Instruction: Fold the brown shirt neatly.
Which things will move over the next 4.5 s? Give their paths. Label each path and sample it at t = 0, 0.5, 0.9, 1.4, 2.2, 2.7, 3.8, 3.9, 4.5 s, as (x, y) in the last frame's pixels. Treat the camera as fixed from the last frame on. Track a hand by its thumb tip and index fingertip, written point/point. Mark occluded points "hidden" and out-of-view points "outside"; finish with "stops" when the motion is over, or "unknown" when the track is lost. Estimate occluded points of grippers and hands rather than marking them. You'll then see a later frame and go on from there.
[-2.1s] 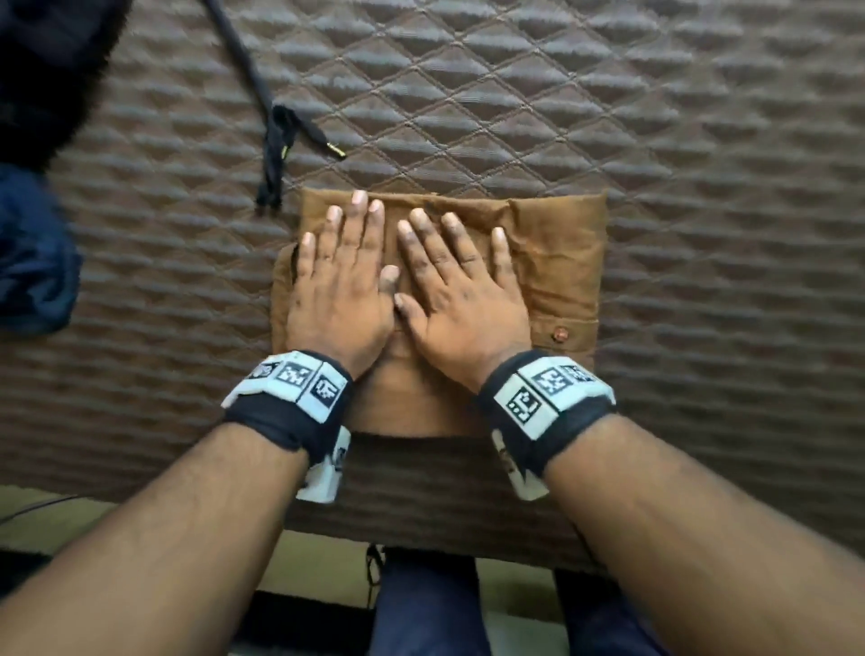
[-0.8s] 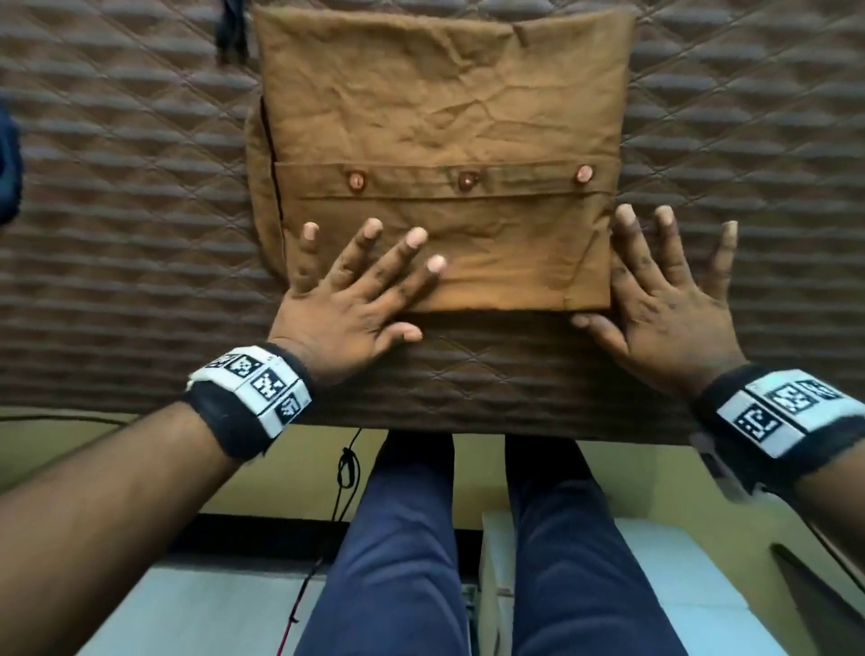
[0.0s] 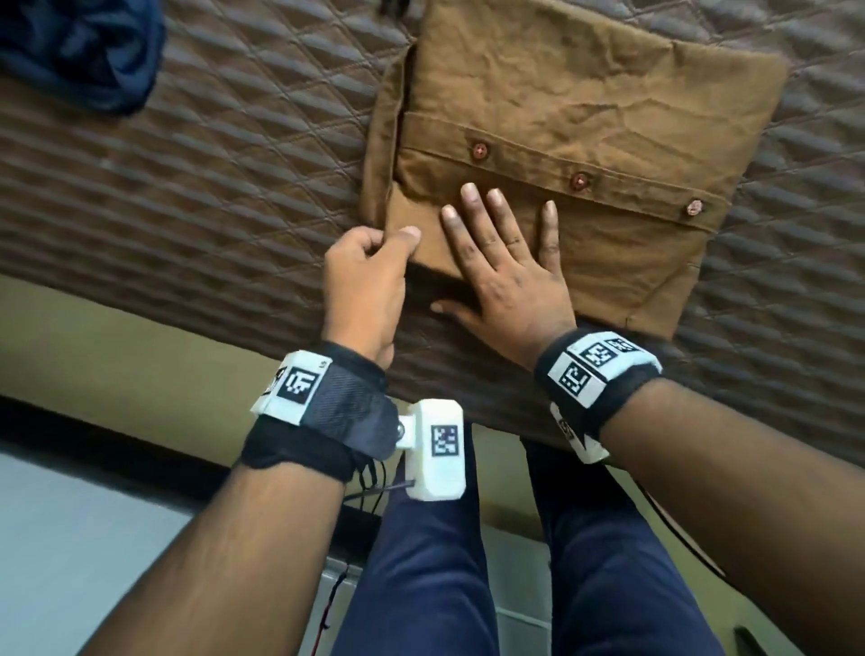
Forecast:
brown button-up shirt: (561, 162) (844, 68) (714, 242) (707, 259) (693, 264) (689, 255) (677, 249) (678, 246) (662, 236)
left hand: (414, 226)/(410, 245) (545, 116)/(455, 11) (665, 254)/(616, 219) (651, 221)/(635, 188) (683, 94)/(673, 72) (771, 201)/(748, 200) (791, 174)/(822, 150) (808, 171)/(851, 148) (696, 264)/(711, 216)
right hand: (438, 301)/(452, 212) outside outside outside outside (762, 277)/(776, 248) outside (825, 226)/(802, 233) (714, 294)/(740, 227)

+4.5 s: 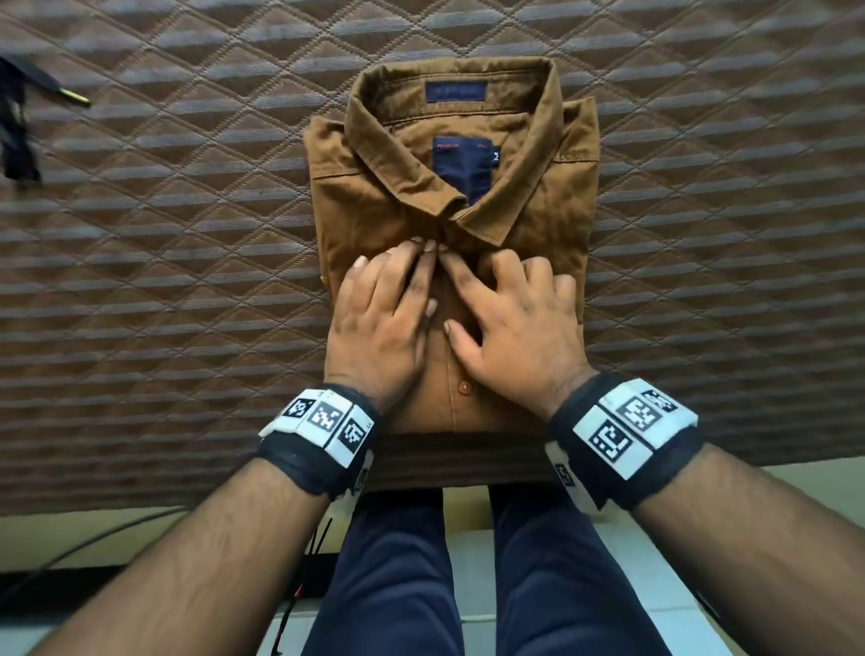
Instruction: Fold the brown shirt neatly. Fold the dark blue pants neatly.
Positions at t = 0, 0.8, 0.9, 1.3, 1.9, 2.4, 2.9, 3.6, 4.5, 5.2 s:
brown button-up shirt: (454, 243) (453, 258) (456, 258) outside outside outside stops
left hand: (426, 298)/(423, 248) (384, 339)/(356, 328) (389, 344)/(382, 327) outside outside (263, 14)/outside (79, 349)/outside (79, 344)/outside unknown
right hand: (447, 323)/(449, 250) (546, 345)/(576, 298) (539, 338)/(545, 303) outside outside outside outside outside unknown

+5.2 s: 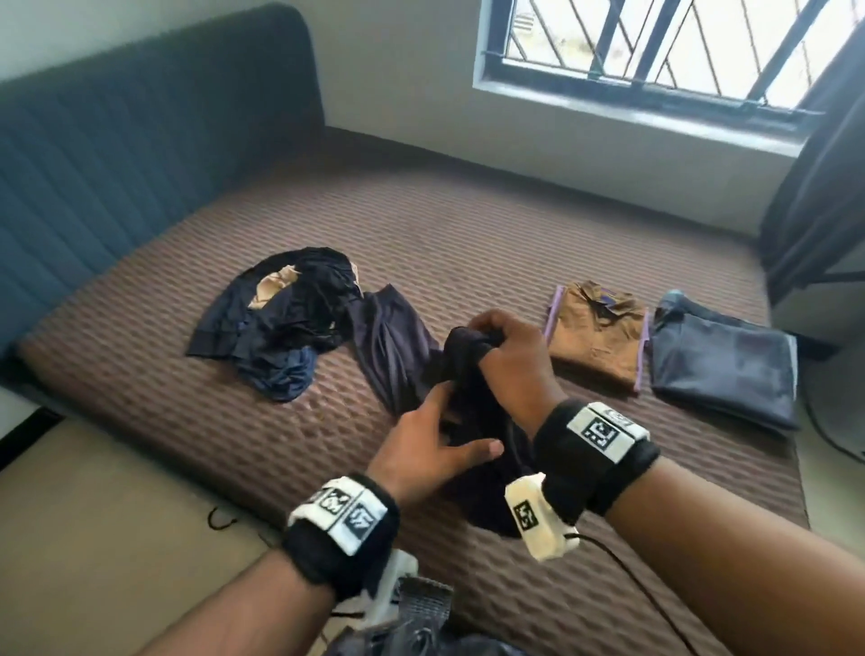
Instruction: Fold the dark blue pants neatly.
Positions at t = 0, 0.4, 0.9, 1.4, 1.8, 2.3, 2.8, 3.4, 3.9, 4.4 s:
dark blue drawstring pants: (446, 385) (411, 349) (469, 381) (406, 357) (410, 397) (411, 401) (402, 415) (405, 379) (423, 383) (463, 356)
left hand: (495, 446)/(466, 385) (483, 377)/(450, 340) (429, 318)/(435, 263) (248, 315)/(319, 295) (236, 403)/(275, 372) (292, 376)/(301, 322) (274, 408)/(288, 378) (279, 360)/(271, 344) (361, 355)/(363, 328) (429, 341)/(423, 329)
right hand: (476, 356)/(460, 339) (473, 284)/(451, 259) (589, 292)/(573, 275) (567, 294)/(548, 248) (528, 319)/(496, 312) (508, 307)/(485, 289) (519, 336)/(488, 342) (533, 287)/(494, 302) (489, 275)/(482, 267) (453, 260)/(454, 260)

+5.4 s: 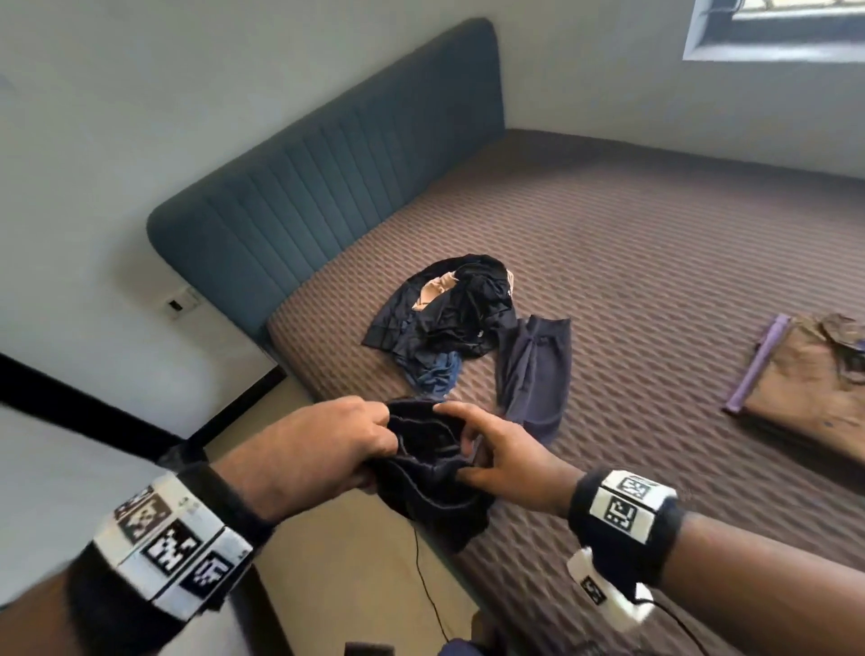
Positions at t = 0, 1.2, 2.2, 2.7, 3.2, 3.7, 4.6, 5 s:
dark blue drawstring pants: (439, 473) outside (350, 235) (493, 434) (748, 422) outside outside (684, 568)

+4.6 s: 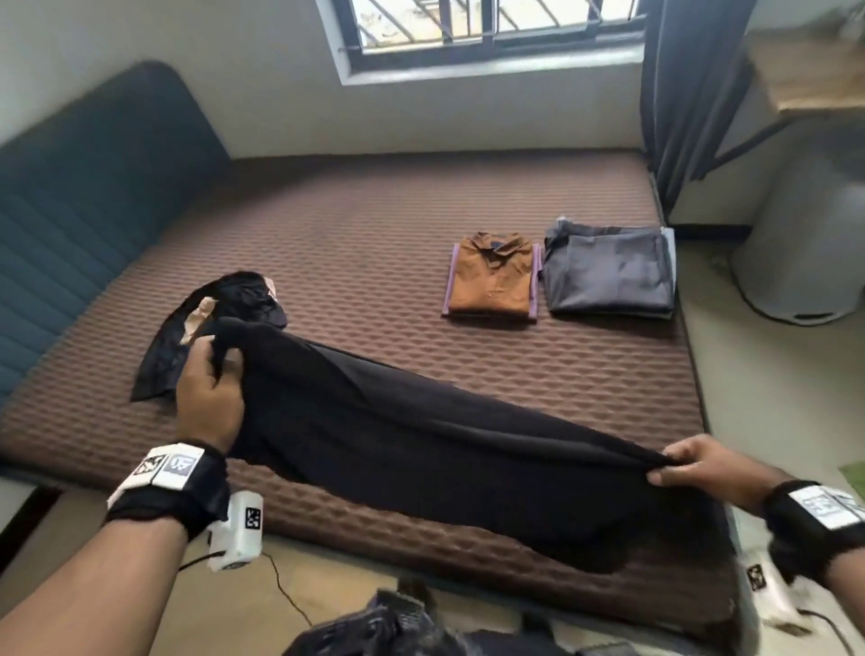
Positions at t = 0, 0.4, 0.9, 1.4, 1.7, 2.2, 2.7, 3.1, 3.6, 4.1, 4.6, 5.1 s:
dark blue drawstring pants: (446, 446) (404, 406) (397, 394) (431, 418) (430, 412) (414, 403) (394, 438) (387, 433) (394, 441) (448, 423) (444, 427) (446, 433)
left hand: (236, 347)/(243, 346) (222, 343)/(195, 311) (315, 401)/(326, 392) (367, 380)/(377, 362) (356, 379)/(361, 367) (270, 404)/(280, 396) (208, 453)/(215, 445) (214, 422)/(224, 412) (229, 424)/(237, 415) (304, 379)/(325, 373) (344, 383)/(352, 386) (366, 397)/(368, 393)
right hand: (645, 491)/(655, 489) (517, 369)/(517, 351) (480, 425)/(482, 427) (544, 428)/(546, 416) (555, 425)/(559, 426) (532, 459)/(546, 435) (599, 537)/(584, 509) (596, 521)/(586, 506) (607, 591)/(611, 583) (612, 493)/(607, 491) (611, 474)/(609, 471) (610, 479)/(613, 480)

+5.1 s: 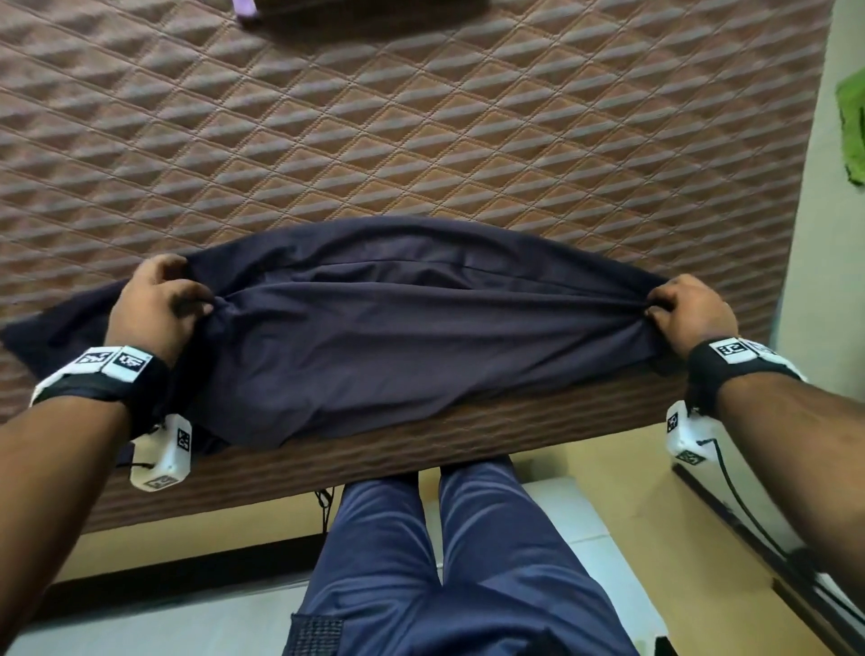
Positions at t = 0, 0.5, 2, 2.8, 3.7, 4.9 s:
dark blue drawstring pants: (392, 331) (388, 348) (317, 583) (440, 252) (461, 248) (299, 307)
left hand: (202, 312)/(200, 300) (148, 333)/(140, 324) outside (426, 302)/(421, 277) (482, 333)/(462, 291) (80, 396)/(48, 405)
right hand: (652, 311)/(651, 302) (691, 326)/(685, 306) (858, 453)/outside (722, 191)/(746, 184) (709, 244)/(719, 232) (322, 415)/(348, 403)

